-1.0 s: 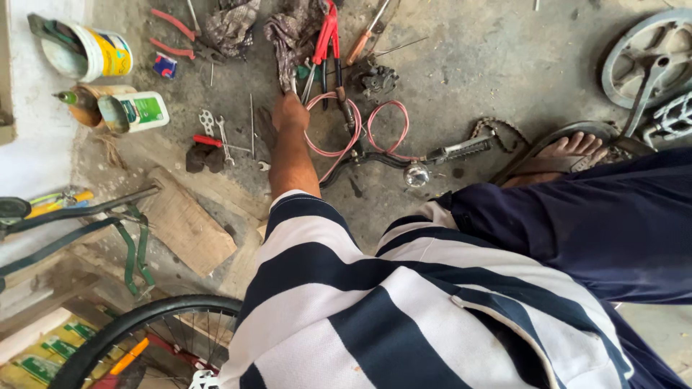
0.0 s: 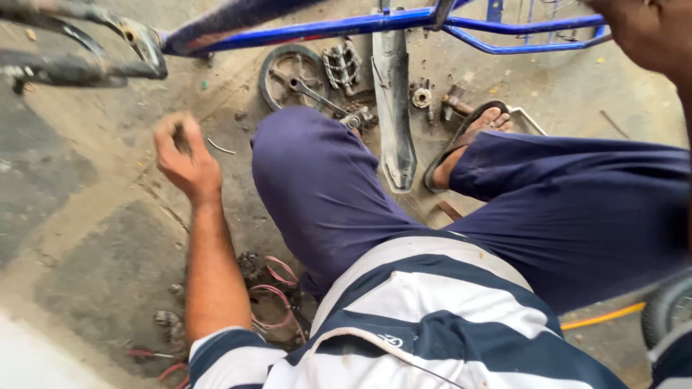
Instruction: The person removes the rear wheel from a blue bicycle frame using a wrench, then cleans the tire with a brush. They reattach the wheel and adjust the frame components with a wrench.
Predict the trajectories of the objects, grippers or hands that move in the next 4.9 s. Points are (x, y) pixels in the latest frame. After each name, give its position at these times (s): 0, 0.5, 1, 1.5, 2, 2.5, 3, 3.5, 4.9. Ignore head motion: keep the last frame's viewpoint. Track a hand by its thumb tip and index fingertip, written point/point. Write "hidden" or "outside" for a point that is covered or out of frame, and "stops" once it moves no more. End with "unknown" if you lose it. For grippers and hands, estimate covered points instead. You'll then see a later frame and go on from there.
blue bicycle frame: (400, 18) outside (451, 38) (468, 85) (471, 93) (460, 116) (451, 95) (443, 56) outside
small cardboard piece: hidden outside outside outside outside outside (307, 1) hidden hidden
left hand: (191, 122)/(186, 119) (333, 18)/outside outside outside (296, 6)/outside outside outside outside outside
right hand: (564, 29)/(595, 4) (567, 36)/(606, 7) (563, 84)/(606, 62) (589, 139)/(618, 115) (592, 155)/(620, 122) (594, 188)/(621, 148) (569, 170)/(610, 125) (556, 109)/(599, 89) (549, 42)/(609, 48)

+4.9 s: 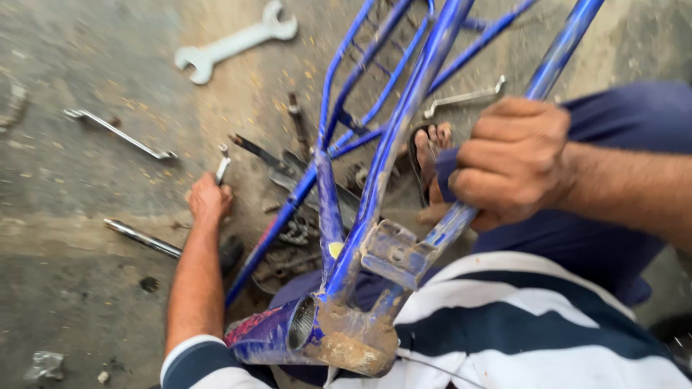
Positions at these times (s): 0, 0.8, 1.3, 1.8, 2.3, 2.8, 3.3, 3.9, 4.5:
blue bicycle frame: (330, 221) (339, 239) (350, 226) (370, 217) (362, 204) (301, 242) (299, 242) (309, 220) (308, 226)
long offset ring spanner: (212, 194) (398, 87) (389, 79) (421, 31) outside outside outside outside outside
small combination wrench: (222, 170) (320, 86) outside outside outside outside outside hidden hidden
left hand: (226, 184)/(213, 179) (376, 94)/(358, 65) (377, 59)/outside (393, 42)/outside (323, 1)/outside outside outside outside outside
right hand: (428, 210)/(475, 176) (432, 24)/(390, 37) (447, 9)/(400, 30) (434, 68)/(413, 21) (443, 20)/outside outside outside outside outside

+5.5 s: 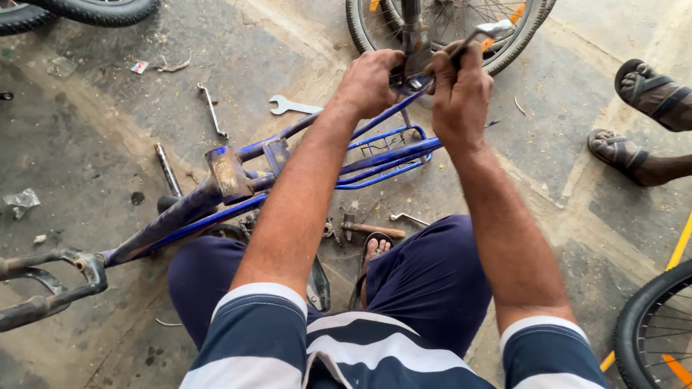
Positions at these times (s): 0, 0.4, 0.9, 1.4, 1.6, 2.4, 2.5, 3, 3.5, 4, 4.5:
long offset ring spanner: (460, 54) (455, 64) (474, 77) (403, 73) (485, 57) (473, 85) (478, 61) (484, 76) (408, 66) (473, 68) (430, 84)
left hand: (403, 90)/(404, 62) (394, 89)/(401, 66) (409, 97)/(405, 76) (408, 95)/(405, 80) (415, 102)/(409, 74) (413, 98)/(407, 81) (407, 97)/(414, 69) (413, 104)/(407, 78) (405, 100)/(404, 80) (399, 90)/(406, 71) (398, 80)/(409, 70)
right hand: (434, 56)/(440, 59) (456, 55)/(462, 55) (482, 67)/(472, 71) (430, 67)/(432, 65) (483, 45)/(473, 51) (466, 73)/(462, 76) (458, 65)/(456, 71) (498, 56)/(486, 62) (451, 58)/(439, 63) (451, 63)/(442, 78) (410, 89)/(422, 89)

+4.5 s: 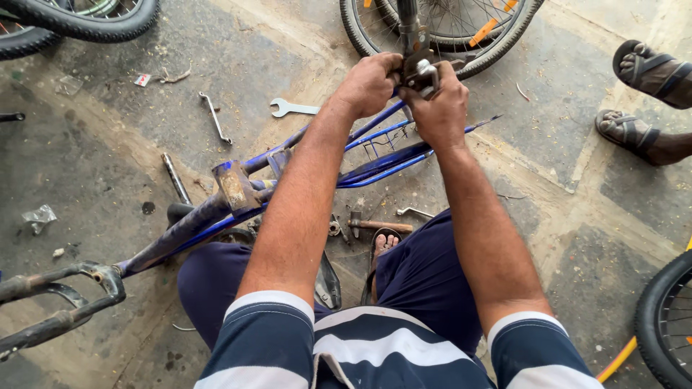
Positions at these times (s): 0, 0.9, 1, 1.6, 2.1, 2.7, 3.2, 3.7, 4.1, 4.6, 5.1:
long offset ring spanner: (427, 76) (425, 77) (427, 71) (422, 73) (429, 73) (435, 70) (431, 66) (444, 70) (439, 71) (435, 69) (439, 84)
right hand: (407, 82)/(419, 82) (409, 78)/(410, 86) (409, 78)/(412, 83) (408, 77)/(407, 87) (408, 76)/(409, 82) (404, 83)/(409, 81) (407, 74)/(411, 72) (418, 85)/(415, 80) (415, 84)/(414, 81) (411, 81)/(411, 82) (412, 78)/(411, 70)

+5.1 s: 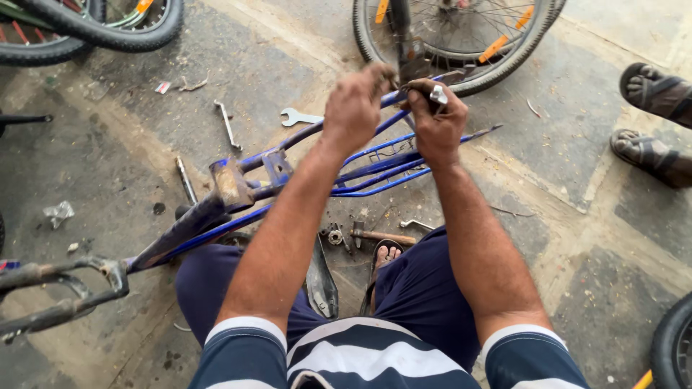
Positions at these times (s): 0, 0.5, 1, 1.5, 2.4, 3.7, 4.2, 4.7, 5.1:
blue bicycle frame: (263, 191) (261, 186) (261, 186) (261, 186) (263, 188) (262, 177) (259, 178) (255, 179) (247, 187)
long offset ring spanner: (438, 97) (457, 91) (459, 108) (444, 115) (425, 105) (424, 130) (431, 148) (440, 143) (443, 152)
left hand: (385, 79)/(393, 73) (400, 87)/(405, 76) (400, 88)/(404, 77) (401, 93)/(405, 76) (405, 99)/(411, 79) (383, 79)/(387, 65) unknown
right hand: (411, 91)/(410, 83) (414, 93)/(417, 83) (417, 92)/(422, 85) (415, 96)/(415, 82) (426, 84)/(425, 91) (402, 128)/(406, 132) (418, 178)/(417, 169) (398, 121)/(418, 130) (391, 127)/(412, 136)

